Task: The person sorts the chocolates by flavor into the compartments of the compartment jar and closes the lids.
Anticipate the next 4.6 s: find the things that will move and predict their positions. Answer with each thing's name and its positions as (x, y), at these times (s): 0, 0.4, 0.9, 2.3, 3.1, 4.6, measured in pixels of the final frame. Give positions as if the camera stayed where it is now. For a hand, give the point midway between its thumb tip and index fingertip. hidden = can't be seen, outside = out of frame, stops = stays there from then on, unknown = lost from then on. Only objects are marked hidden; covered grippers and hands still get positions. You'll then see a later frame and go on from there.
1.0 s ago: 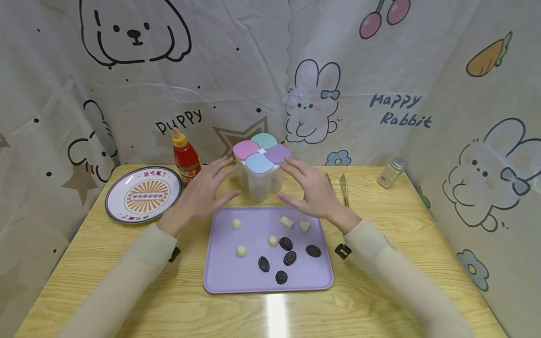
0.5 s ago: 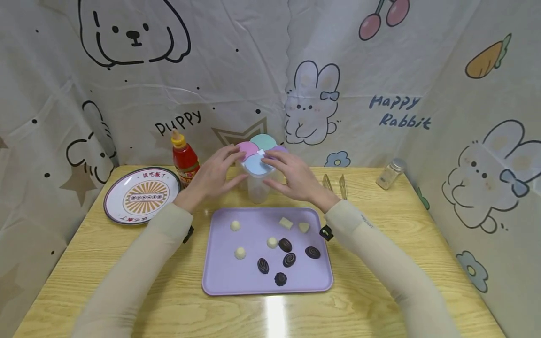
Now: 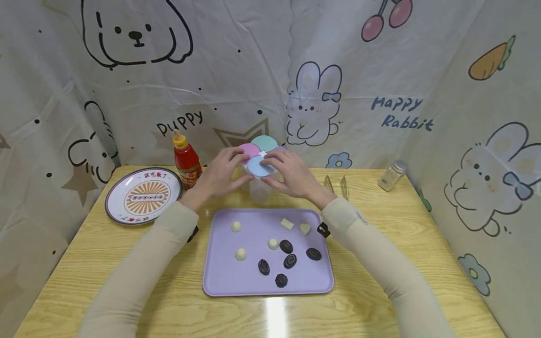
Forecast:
light blue flip lid: (260, 166) (262, 168) (263, 168) (265, 163) (266, 156) (266, 155)
metal tongs: (341, 194) (341, 194) (341, 194) (341, 194) (341, 194) (341, 212)
left hand: (251, 168) (254, 171) (254, 172) (253, 166) (256, 156) (256, 155)
right hand: (262, 171) (264, 173) (264, 174) (269, 164) (283, 157) (342, 210)

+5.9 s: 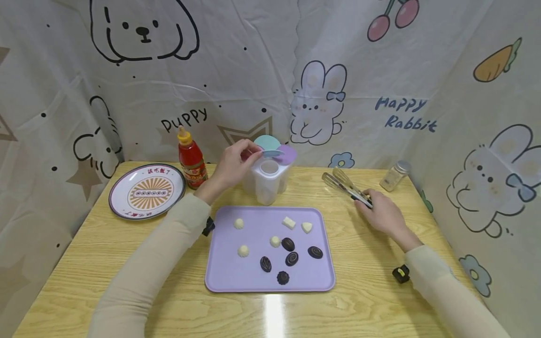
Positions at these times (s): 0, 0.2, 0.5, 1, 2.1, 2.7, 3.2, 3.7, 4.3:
metal tongs: (352, 191) (352, 188) (349, 193) (330, 217) (314, 226) (316, 218) (315, 195) (305, 172) (301, 169)
rectangular white chocolate: (289, 223) (289, 223) (289, 223) (289, 223) (289, 222) (288, 213) (283, 186) (274, 163) (266, 192)
right hand: (356, 197) (358, 196) (358, 200) (341, 223) (325, 231) (327, 223) (327, 200) (317, 178) (313, 175)

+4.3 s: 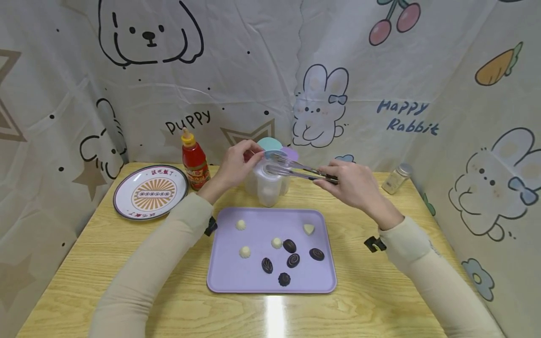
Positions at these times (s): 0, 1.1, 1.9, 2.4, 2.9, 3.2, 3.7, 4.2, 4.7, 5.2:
metal tongs: (303, 171) (344, 220) (338, 233) (336, 233) (335, 219) (328, 205) (314, 181) (307, 171) (304, 169) (313, 181)
heart-shaped white chocolate: (309, 228) (309, 228) (309, 228) (304, 228) (301, 214) (293, 199) (280, 173) (275, 164) hidden hidden
right hand: (315, 177) (354, 223) (349, 237) (345, 237) (345, 224) (340, 211) (327, 187) (319, 176) (317, 173) (325, 185)

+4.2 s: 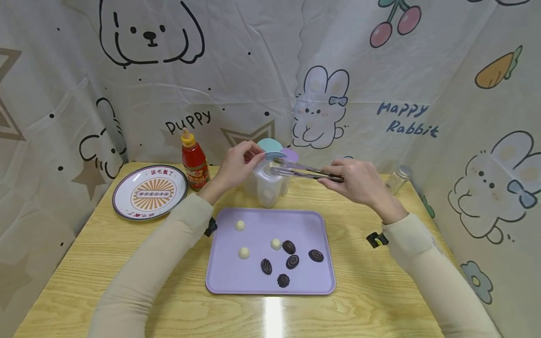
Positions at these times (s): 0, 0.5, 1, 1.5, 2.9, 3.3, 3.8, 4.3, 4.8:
metal tongs: (307, 172) (304, 170) (313, 182) (317, 216) (300, 225) (302, 225) (301, 225) (308, 210) (310, 183)
round white chocolate: (276, 243) (276, 243) (276, 243) (276, 243) (274, 229) (274, 229) (273, 226) (276, 210) (276, 178)
right hand: (319, 177) (317, 174) (324, 187) (330, 220) (313, 227) (315, 228) (314, 228) (321, 216) (323, 189)

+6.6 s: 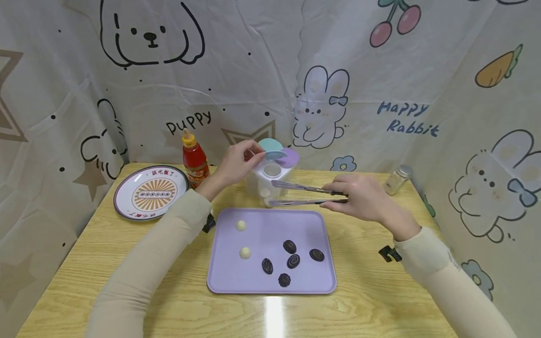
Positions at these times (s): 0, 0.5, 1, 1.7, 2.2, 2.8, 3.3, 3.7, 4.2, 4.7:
metal tongs: (308, 195) (291, 226) (277, 240) (273, 242) (274, 241) (267, 241) (279, 235) (292, 225) (305, 202) (306, 178)
round white chocolate: (245, 253) (245, 253) (245, 253) (243, 249) (240, 249) (240, 246) (251, 238) (262, 226) (271, 199) (273, 174)
right hand: (321, 199) (305, 227) (291, 238) (287, 240) (288, 238) (281, 238) (293, 235) (306, 228) (318, 206) (320, 183)

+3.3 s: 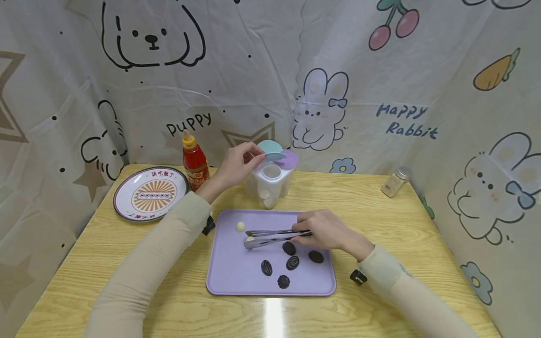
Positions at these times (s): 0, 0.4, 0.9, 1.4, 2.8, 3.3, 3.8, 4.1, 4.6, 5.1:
metal tongs: (278, 237) (291, 227) (304, 203) (306, 179) (311, 184) (299, 211) (282, 224) (273, 222) (266, 220) (271, 222)
round white chocolate: (250, 239) (261, 228) (270, 200) (272, 175) hidden hidden hidden hidden hidden hidden
right hand: (292, 236) (305, 230) (317, 208) (319, 185) (323, 189) (313, 213) (295, 224) (287, 222) (279, 221) (285, 224)

